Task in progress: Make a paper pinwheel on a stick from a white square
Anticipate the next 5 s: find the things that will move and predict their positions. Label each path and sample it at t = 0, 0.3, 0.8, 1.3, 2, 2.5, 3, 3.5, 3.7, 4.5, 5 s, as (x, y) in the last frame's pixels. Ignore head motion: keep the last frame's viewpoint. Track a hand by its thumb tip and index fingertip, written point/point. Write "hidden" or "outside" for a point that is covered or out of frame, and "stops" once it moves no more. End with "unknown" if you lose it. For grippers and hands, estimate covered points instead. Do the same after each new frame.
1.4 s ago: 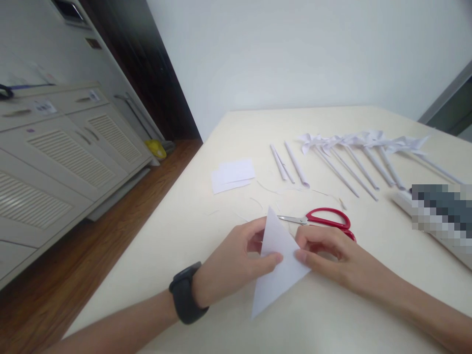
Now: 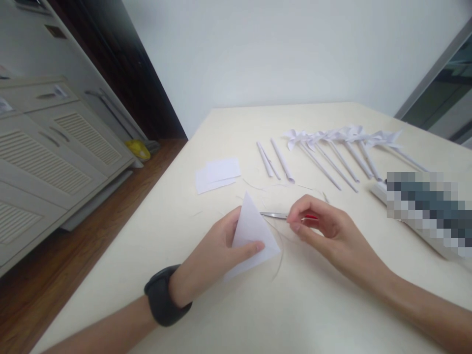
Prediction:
white folded paper triangle: (252, 239) (254, 237) (254, 238) (253, 239) (248, 235) (247, 233) (242, 232) (237, 228) (230, 228) (231, 238) (237, 246)
red-handled scissors: (296, 218) (296, 218) (296, 218) (296, 218) (296, 218) (296, 218) (294, 220) (297, 226) (294, 241) (299, 238) (290, 256)
left hand: (268, 242)/(267, 220) (269, 242)/(268, 214) (268, 245)/(268, 222) (266, 246)/(265, 225) (264, 237)/(264, 213) (261, 238)/(261, 217) (259, 236)/(259, 209) (256, 228)/(256, 221) (249, 221)/(253, 214) (246, 223)/(253, 226) (255, 233)/(261, 237)
right hand: (291, 227)/(292, 231) (297, 238)/(297, 247) (301, 237)/(299, 246) (293, 227)/(287, 234) (298, 247)/(289, 254) (299, 222)/(290, 222) (304, 223)/(293, 216) (300, 230)/(290, 221) (298, 262)/(289, 241) (310, 245)/(290, 250) (288, 270)/(282, 267)

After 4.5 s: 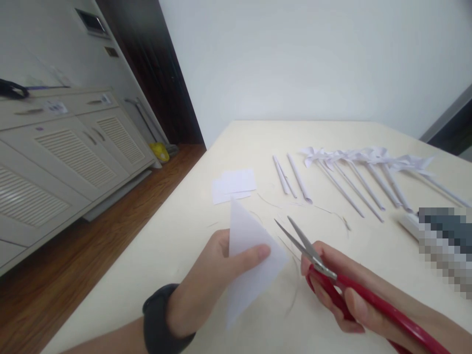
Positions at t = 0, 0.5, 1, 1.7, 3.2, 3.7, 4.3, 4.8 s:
white folded paper triangle: (252, 261) (258, 271) (258, 273) (258, 279) (261, 286) (263, 287) (266, 288) (267, 291)
red-handled scissors: (334, 278) (321, 295) (324, 290) (321, 294) (318, 297) stops
left hand: (269, 246)/(274, 249) (277, 259)/(282, 263) (279, 263)/(280, 267) (279, 262)/(282, 264) (283, 268)/(288, 268) (287, 269)/(290, 271) (285, 270)/(290, 269) (283, 267)/(292, 263)
right hand: (348, 290)/(316, 284) (319, 313)/(306, 302) (331, 309)/(309, 299) (316, 307)/(305, 301) (312, 303)/(305, 310) (312, 303)/(311, 317) (313, 303)/(312, 315) (312, 305)/(304, 312)

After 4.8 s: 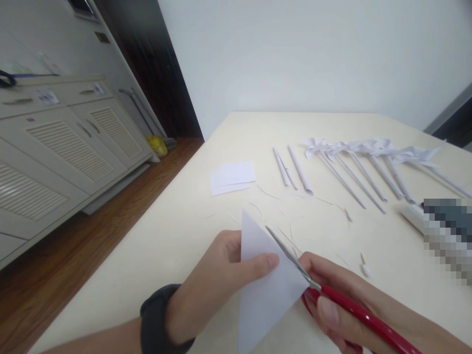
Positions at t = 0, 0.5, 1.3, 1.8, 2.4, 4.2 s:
white folded paper triangle: (266, 281) (267, 282) (271, 284) (270, 288) (273, 288) (275, 296)
left hand: (283, 257)/(292, 253) (282, 257)/(290, 252) (286, 261)/(294, 266) (281, 250)/(284, 261) (280, 249)/(281, 262) (284, 260)/(288, 271)
right hand: (314, 296)/(304, 302) (312, 300)/(304, 310) (306, 295)/(308, 306) (304, 295)/(303, 300) (309, 294)/(309, 304) (308, 301)/(308, 319)

